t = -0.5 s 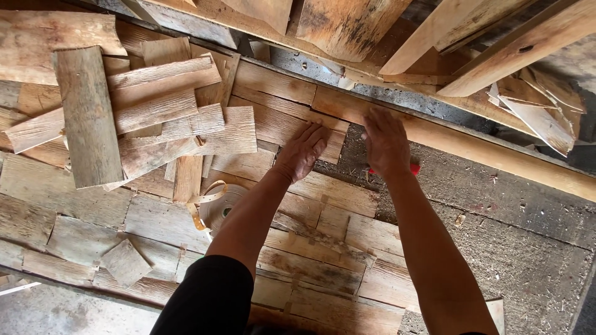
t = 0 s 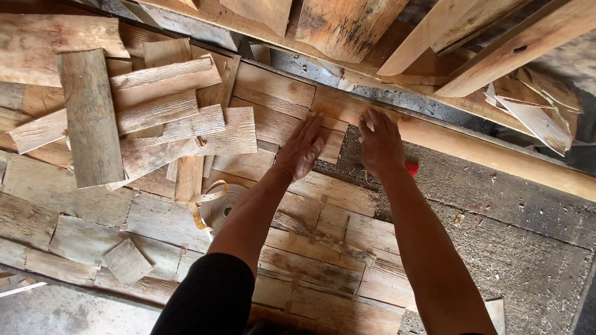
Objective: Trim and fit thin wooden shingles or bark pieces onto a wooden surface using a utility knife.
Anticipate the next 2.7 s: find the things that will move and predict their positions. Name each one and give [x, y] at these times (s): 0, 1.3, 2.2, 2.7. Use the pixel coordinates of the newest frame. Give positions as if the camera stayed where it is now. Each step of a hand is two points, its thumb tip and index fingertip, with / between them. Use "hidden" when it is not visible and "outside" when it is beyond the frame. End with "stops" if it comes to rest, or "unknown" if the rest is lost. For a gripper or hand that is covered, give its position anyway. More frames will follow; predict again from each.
red utility knife: [393, 168] [369, 143] [363, 135] [387, 149]
left hand: [323, 141]/[320, 117] [323, 130]/[319, 111] stops
right hand: [360, 140]/[361, 117] [372, 148]/[370, 144] [379, 149]/[370, 130] [391, 156]/[386, 148]

